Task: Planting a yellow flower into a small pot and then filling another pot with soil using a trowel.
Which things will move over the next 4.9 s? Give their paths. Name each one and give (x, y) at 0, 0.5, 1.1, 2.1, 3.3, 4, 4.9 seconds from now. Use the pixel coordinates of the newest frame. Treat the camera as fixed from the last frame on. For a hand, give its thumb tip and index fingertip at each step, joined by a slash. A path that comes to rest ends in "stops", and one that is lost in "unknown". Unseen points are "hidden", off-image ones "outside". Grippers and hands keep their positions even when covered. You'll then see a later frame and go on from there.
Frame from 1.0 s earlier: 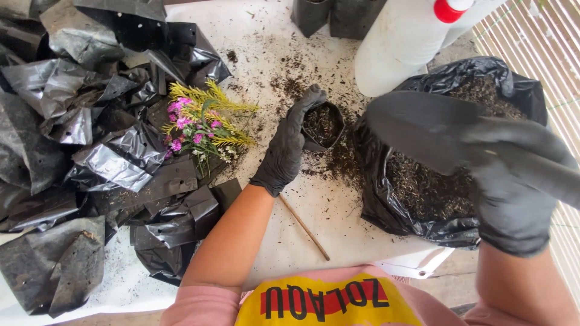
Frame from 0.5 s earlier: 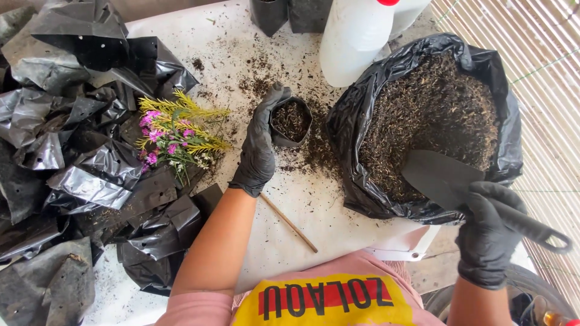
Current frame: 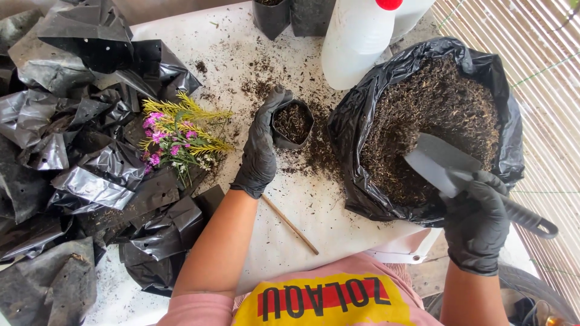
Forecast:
dark gray garden trowel: (469, 181) (414, 134) (353, 132) (338, 134) (460, 185) (403, 129) (342, 134)
right hand: (470, 186)/(482, 178) (424, 134)/(435, 132) (358, 128)/(357, 135) (337, 125)/(336, 137) (461, 185)/(471, 178) (403, 126)/(409, 118) (341, 131)/(336, 122)

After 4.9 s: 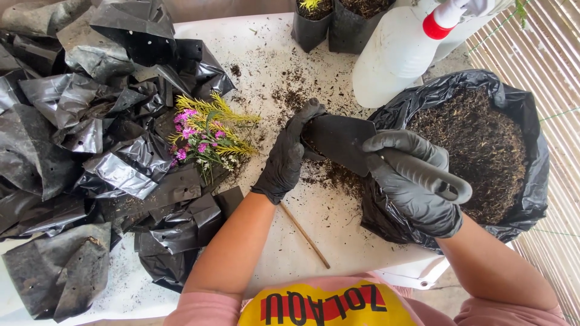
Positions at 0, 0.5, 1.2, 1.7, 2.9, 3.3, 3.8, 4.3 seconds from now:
dark gray garden trowel: (373, 154) (497, 187) (483, 217) (479, 187) (383, 165) (377, 151) (405, 149) (386, 159)
left hand: (306, 144)/(317, 105) (302, 144)/(319, 105) (305, 131)/(322, 107) (304, 143)/(321, 107) (301, 145)/(316, 104) (303, 145)/(318, 105) (304, 144)/(319, 108) (317, 132)/(315, 97)
right hand: (372, 150)/(369, 141) (482, 179)/(521, 180) (484, 216)/(492, 214) (484, 192)/(493, 183) (378, 162)/(383, 175) (374, 157)/(371, 143) (398, 139)/(413, 145) (385, 152)/(385, 159)

